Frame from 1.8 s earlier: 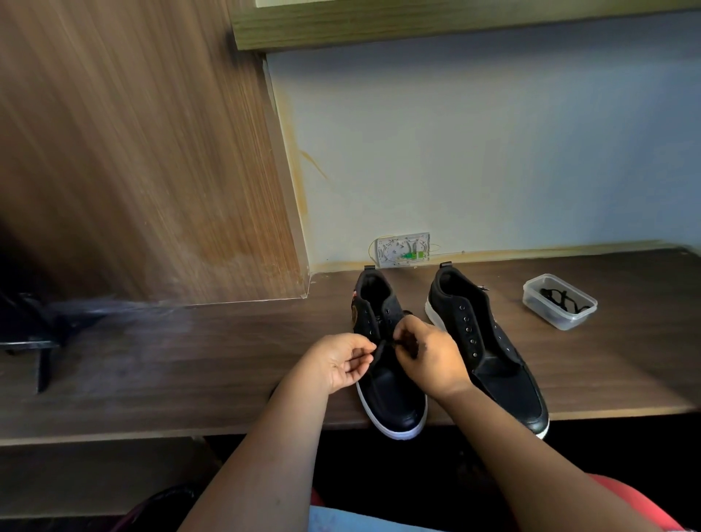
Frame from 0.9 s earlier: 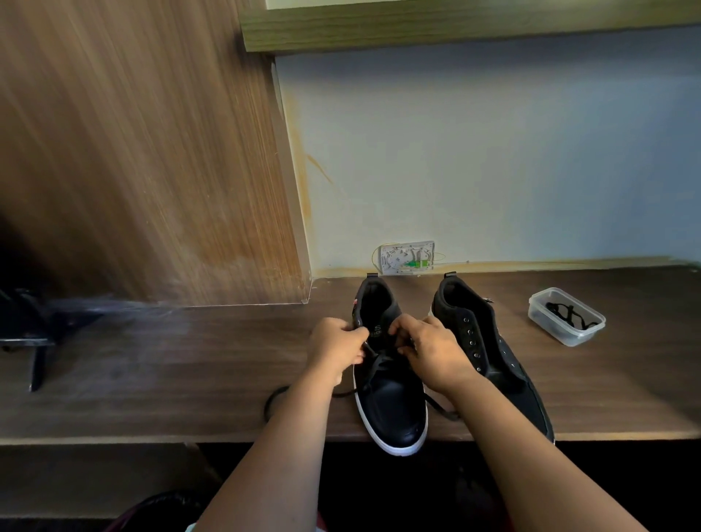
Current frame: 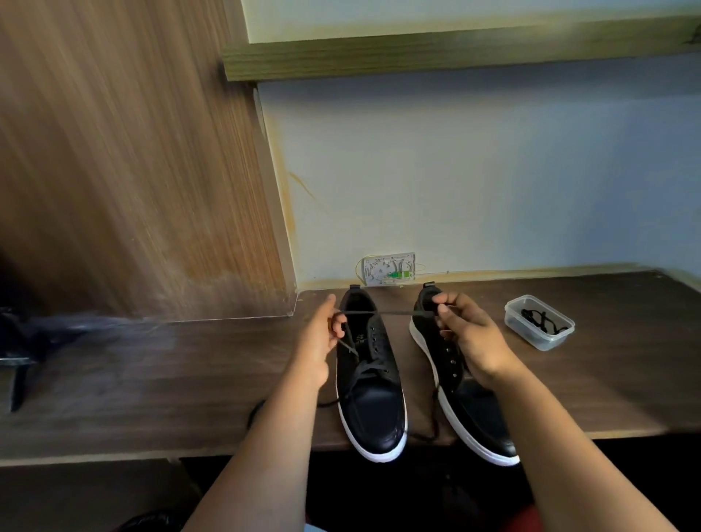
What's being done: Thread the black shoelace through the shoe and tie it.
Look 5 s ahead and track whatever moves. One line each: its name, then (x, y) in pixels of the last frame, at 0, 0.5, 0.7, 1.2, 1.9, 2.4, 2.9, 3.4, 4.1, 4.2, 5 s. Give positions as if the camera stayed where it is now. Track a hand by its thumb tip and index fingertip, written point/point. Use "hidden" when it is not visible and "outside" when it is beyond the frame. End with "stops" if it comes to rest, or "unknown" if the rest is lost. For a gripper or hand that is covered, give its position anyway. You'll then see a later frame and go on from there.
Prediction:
black shoelace: (367, 315) (353, 304) (360, 353) (376, 314) (366, 360) (378, 358) (383, 357) (394, 340) (400, 341) (373, 350) (399, 354)
left hand: (340, 297)/(348, 315) (306, 291)/(307, 305) (302, 309)/(302, 322) (356, 317)/(365, 335) (365, 335)/(366, 346) (375, 342)/(373, 342) (380, 344)/(380, 351) (376, 335)/(376, 343) (338, 339)/(350, 341) (341, 336)/(351, 341) (377, 356)/(368, 352)
right hand: (438, 309)/(432, 304) (429, 317)/(416, 315) (427, 317)/(418, 321) (401, 318)/(394, 321) (383, 345)/(385, 324) (391, 350)/(402, 335) (390, 351)/(404, 338) (429, 321)/(434, 312) (525, 292)/(512, 296) (442, 298)/(443, 309) (413, 327)/(413, 318)

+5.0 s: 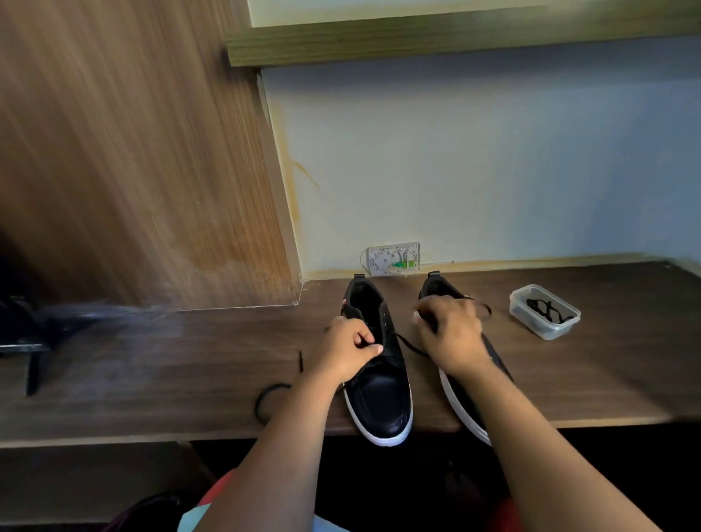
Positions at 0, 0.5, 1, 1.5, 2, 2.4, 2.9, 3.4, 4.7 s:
black shoelace: (403, 341) (398, 327) (380, 296) (381, 330) (379, 316) (378, 324) (363, 347) stops
left hand: (381, 344)/(372, 340) (374, 329)/(363, 345) (345, 285)/(347, 296) (349, 290)/(351, 306) (359, 309)/(365, 329) (366, 313)/(343, 328) (358, 346)/(352, 338) (360, 345)/(355, 338) (352, 339)/(343, 343)
right hand: (416, 315)/(417, 306) (435, 309)/(419, 306) (407, 304)/(405, 306) (445, 301)/(436, 304) (406, 321)/(402, 304) (388, 318)/(385, 325) (368, 338)/(363, 338) (369, 339)/(366, 340) (367, 338)/(371, 338)

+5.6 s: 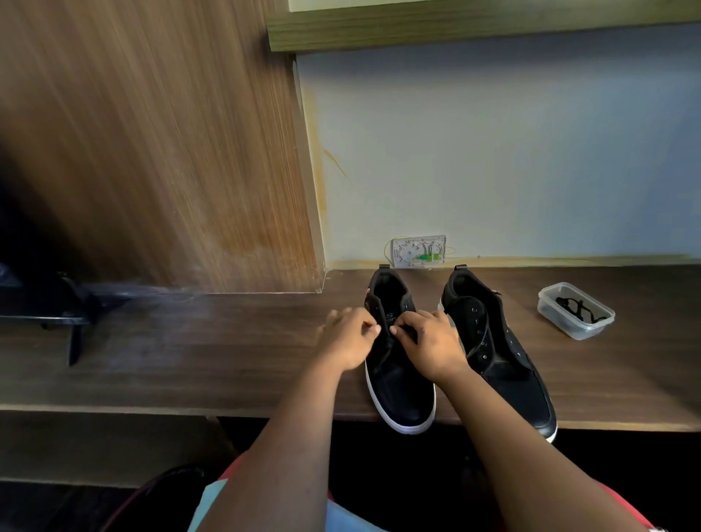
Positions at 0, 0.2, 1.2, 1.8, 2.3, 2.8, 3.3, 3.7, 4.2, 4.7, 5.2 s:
black shoelace: (387, 338) (388, 338) (397, 341) (397, 339) (390, 341) (380, 334) (385, 335) (379, 334) (377, 299) (382, 299) (399, 312)
left hand: (377, 323)/(371, 321) (376, 322)/(374, 332) (380, 322)/(379, 325) (380, 306)/(368, 317) (368, 317)/(366, 330) (369, 312)/(377, 326) (382, 335)/(380, 334) (364, 333)/(356, 343) (362, 283)/(361, 293) (364, 284)/(365, 292) (398, 316)/(398, 316)
right hand: (392, 326)/(397, 329) (393, 326)/(397, 327) (420, 325)/(419, 328) (428, 315)/(425, 317) (414, 322)/(409, 310) (387, 326)/(385, 323) (391, 326)/(389, 322) (398, 328)/(392, 316) (394, 310)/(396, 315) (415, 309)/(415, 318) (405, 306)/(400, 312)

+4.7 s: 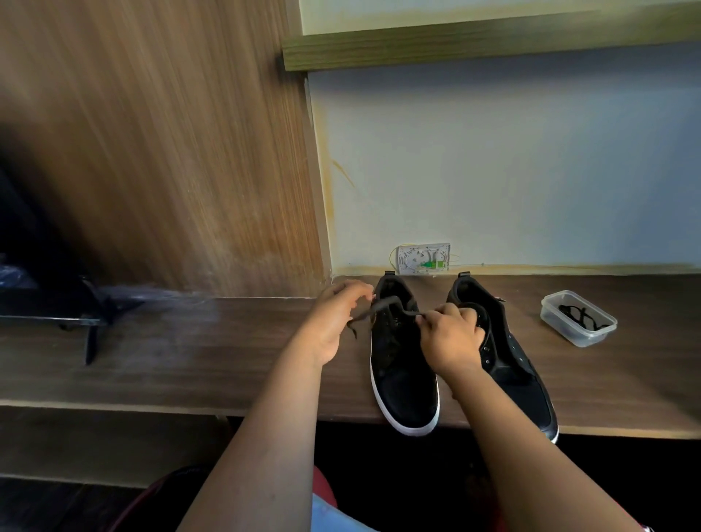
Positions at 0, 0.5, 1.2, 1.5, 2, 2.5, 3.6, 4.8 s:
black shoelace: (388, 304) (404, 317) (395, 299) (388, 319) (394, 331) (428, 345) (415, 327) (420, 333)
left hand: (370, 289)/(371, 296) (403, 320)/(402, 320) (366, 269)/(371, 279) (387, 286)/(392, 300) (389, 296)/(402, 308) (396, 309)/(398, 304) (407, 317)/(412, 310) (385, 298)/(381, 309)
right hand: (419, 313)/(419, 322) (410, 311)/(405, 317) (421, 307)/(420, 316) (389, 314)/(399, 281) (400, 315)/(394, 295) (446, 310)/(437, 309) (423, 319)/(419, 316) (477, 289)/(464, 290)

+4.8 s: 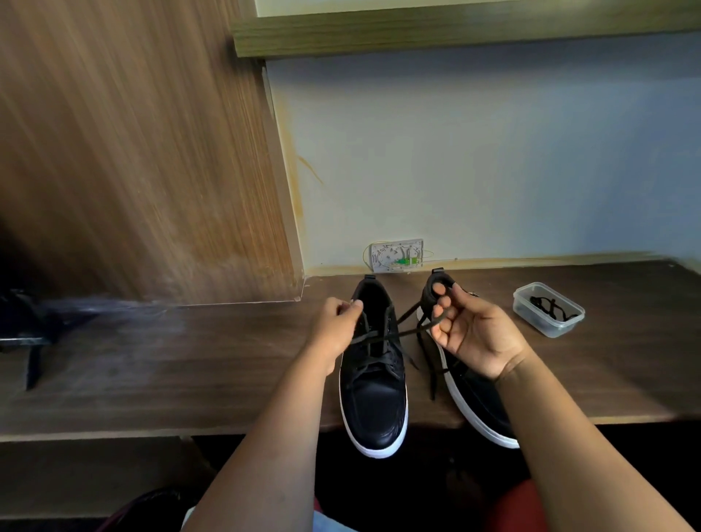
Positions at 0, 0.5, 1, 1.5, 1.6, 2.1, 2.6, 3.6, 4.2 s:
black sneaker with white sole: (372, 367) (371, 368) (371, 368) (368, 367) (368, 369) (363, 366) (356, 362) stops
black shoelace: (394, 336) (395, 340) (402, 336) (400, 340) (400, 344) (366, 329) (364, 335) (358, 344) (361, 302)
left hand: (358, 299)/(354, 311) (369, 311)/(370, 314) (345, 314)/(345, 315) (360, 331)/(358, 332) (363, 326)/(358, 339) (274, 273)/(285, 266) (346, 327)/(332, 331) (327, 338)/(310, 335) (318, 287)/(330, 296)
right hand: (450, 286)/(437, 289) (415, 312)/(411, 287) (379, 356)/(416, 293) (363, 382)/(420, 290) (349, 394)/(416, 297) (346, 410)/(393, 313) (350, 402)/(379, 340) (370, 377)/(396, 347) (427, 293)/(426, 314)

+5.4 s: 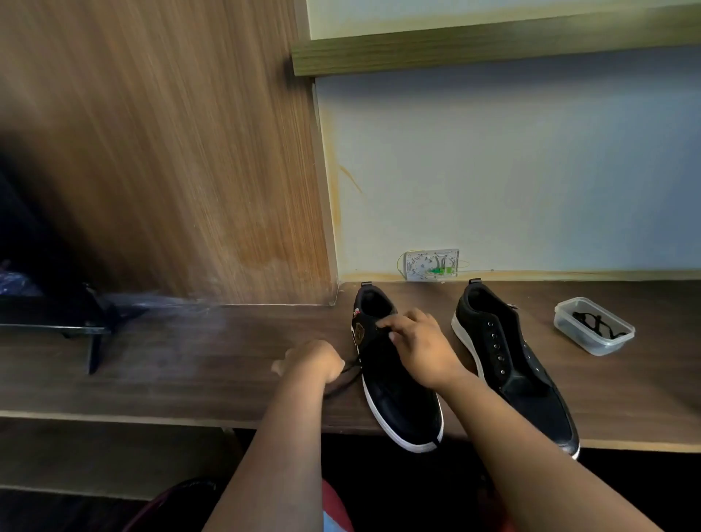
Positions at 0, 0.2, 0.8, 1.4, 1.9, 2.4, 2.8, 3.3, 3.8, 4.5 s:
black shoelace: (367, 362) (379, 356) (420, 300) (410, 357) (400, 343) (395, 352) (399, 349) (401, 358) (402, 359) (396, 353)
left hand: (336, 361)/(317, 360) (370, 380)/(366, 362) (379, 388)/(383, 374) (369, 346)/(378, 355) (373, 343)/(375, 341) (377, 333)/(387, 338) (369, 330)/(371, 338) (371, 335)/(371, 341) (371, 336)/(372, 342) (377, 343)/(376, 340)
right hand: (394, 333)/(378, 325) (370, 327)/(361, 321) (463, 246)/(471, 255) (400, 326)/(404, 316) (400, 311)/(401, 329) (371, 316)/(392, 347) (383, 318)/(383, 316) (381, 327)/(397, 341) (384, 327)/(392, 342) (385, 339)/(385, 341)

